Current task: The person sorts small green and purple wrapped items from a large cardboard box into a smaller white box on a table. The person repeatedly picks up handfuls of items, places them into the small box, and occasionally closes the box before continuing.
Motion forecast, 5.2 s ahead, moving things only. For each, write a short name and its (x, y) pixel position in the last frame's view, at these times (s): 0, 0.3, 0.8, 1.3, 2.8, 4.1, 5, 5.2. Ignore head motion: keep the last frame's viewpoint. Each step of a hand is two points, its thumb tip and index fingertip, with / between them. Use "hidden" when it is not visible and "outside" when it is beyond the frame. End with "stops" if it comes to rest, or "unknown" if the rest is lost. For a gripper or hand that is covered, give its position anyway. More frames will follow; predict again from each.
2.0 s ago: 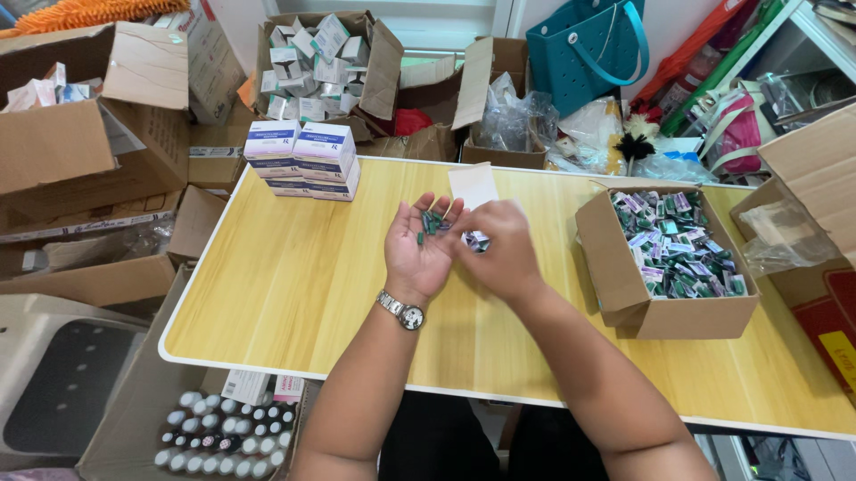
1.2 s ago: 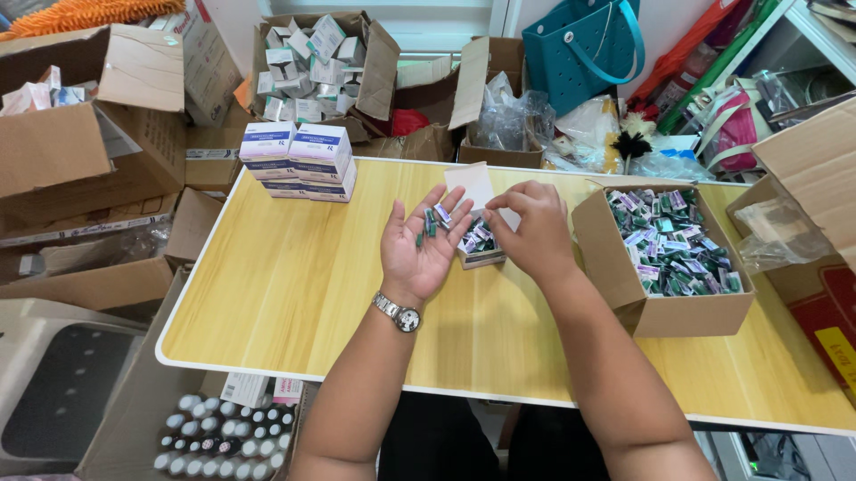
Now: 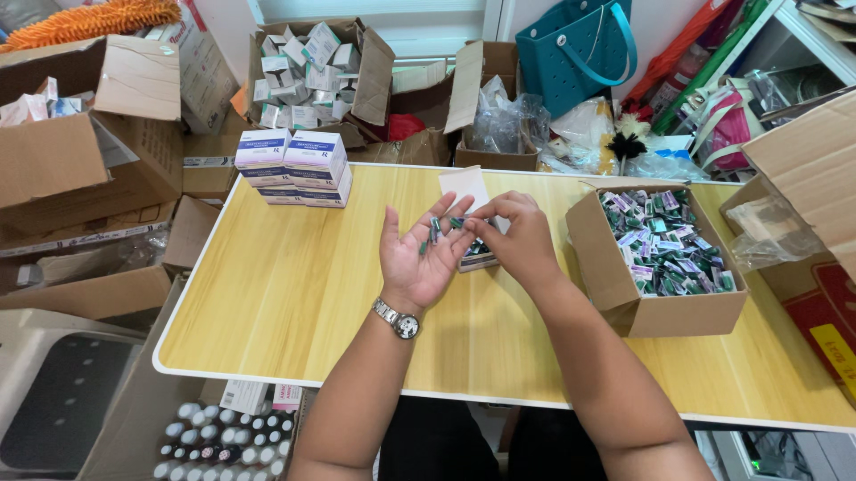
large handful of green and purple wrapped items: hidden hidden hidden hidden hidden (658, 211) (468, 282) (482, 288)
left hand: (389, 206)/(451, 197) (393, 204)/(439, 192) (396, 206)/(456, 197) (384, 205)/(442, 194) (383, 203)/(439, 192) (432, 220)/(431, 211) (467, 262)/(490, 259) (474, 259)/(493, 259)
right hand: (470, 226)/(478, 219) (487, 211)/(494, 211) (460, 233)/(461, 222) (474, 226)/(474, 209) (459, 235)/(455, 220) (647, 210)/(661, 206) (480, 276)/(483, 268) (492, 234)/(490, 238)

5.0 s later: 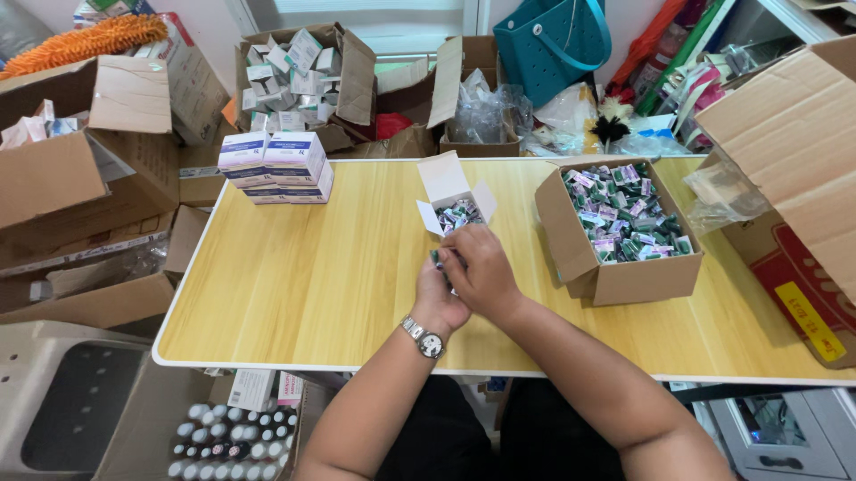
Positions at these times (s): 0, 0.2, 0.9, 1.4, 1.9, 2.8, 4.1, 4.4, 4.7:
large handful of green and purple wrapped items: (440, 261) (458, 268) (379, 219) (401, 201) (405, 202) (422, 203) (414, 203) (415, 203) (422, 204)
left hand: (442, 244)/(464, 239) (450, 241)/(466, 240) (373, 197)/(377, 199) (394, 178)/(397, 182) (387, 182)/(395, 183) (404, 184)/(420, 176) (398, 187)/(418, 172) (400, 183)/(420, 166) (405, 183)/(430, 165)
right hand: (445, 252)/(448, 245) (457, 213)/(458, 217) (452, 192)/(462, 190) (442, 188)/(441, 177) (424, 223)/(432, 210) (440, 198)/(438, 178) (465, 184)/(470, 183) (458, 187)/(469, 177) (440, 210)/(438, 196)

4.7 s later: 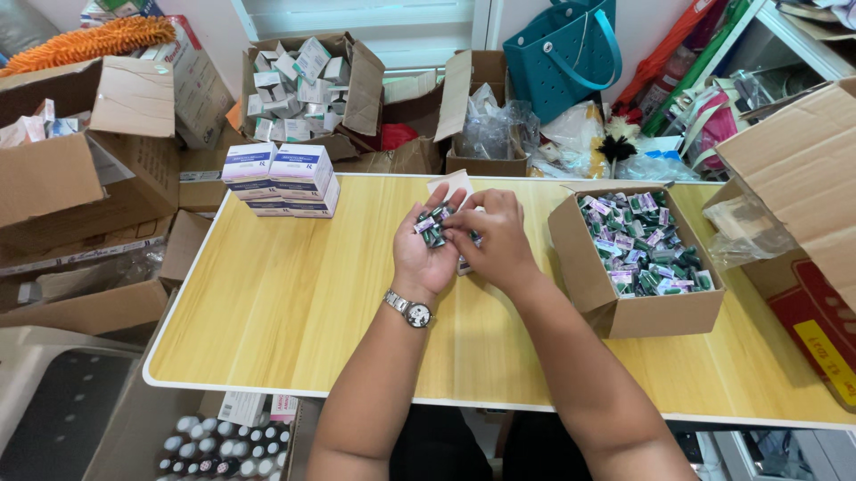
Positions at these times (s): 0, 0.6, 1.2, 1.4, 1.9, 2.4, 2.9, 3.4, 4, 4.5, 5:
large handful of green and purple wrapped items: (433, 224) (436, 226) (425, 224) (425, 222) (414, 218) (393, 224) (397, 230) (396, 228) (399, 229) (466, 203) hidden
single green wrapped item: hidden hidden hidden (511, 187) (511, 187) (511, 187) (500, 183) (486, 194) (466, 209) stops
left hand: (416, 202)/(444, 184) (423, 202)/(454, 188) (410, 203)/(433, 182) (411, 202)/(434, 182) (398, 202)/(417, 182) (380, 205)/(388, 202) (385, 209)/(393, 209) (384, 211)/(391, 210) (385, 212)/(392, 203) (488, 190)/(488, 193) (675, 217)/(686, 193)
right hand: (454, 234)/(454, 220) (459, 220)/(459, 206) (453, 225)/(458, 200) (452, 227)/(454, 217) (474, 211)/(478, 208) (545, 160)/(555, 149) (506, 184)/(502, 180) (509, 210)/(505, 203) (501, 189)/(492, 184) (593, 198)/(601, 191) (703, 224)/(711, 225)

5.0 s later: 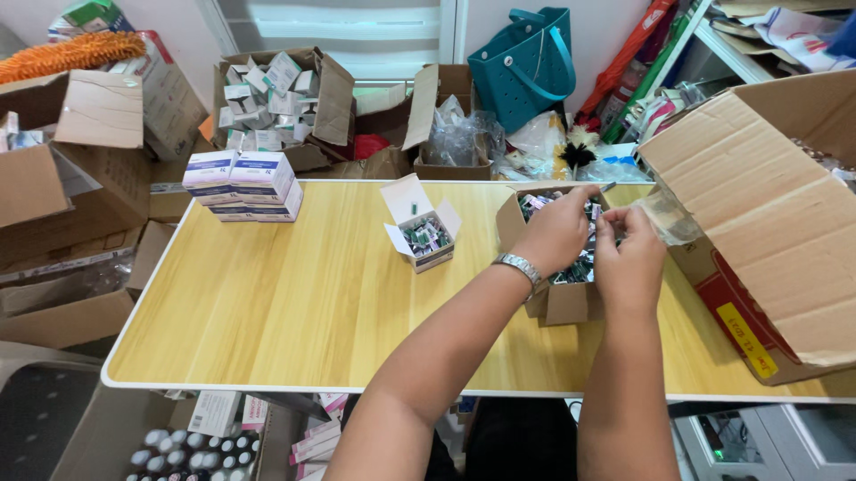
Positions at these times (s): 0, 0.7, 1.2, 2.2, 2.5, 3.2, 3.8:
small white medicine box: (427, 240) (423, 242) (425, 241) (428, 248) (422, 242) (424, 242) (341, 234)
left hand: (584, 212)/(595, 191) (420, 257)/(354, 198) (424, 267)/(390, 210) (412, 264)/(408, 242) (407, 257)/(391, 232) (426, 269)/(408, 212) (351, 256)/(325, 222)
right hand: (603, 217)/(609, 218) (439, 218)/(470, 182) (447, 219)/(442, 210) (444, 235)/(451, 198) (414, 253)/(414, 237) (435, 228)/(424, 224) (397, 262)/(395, 246)

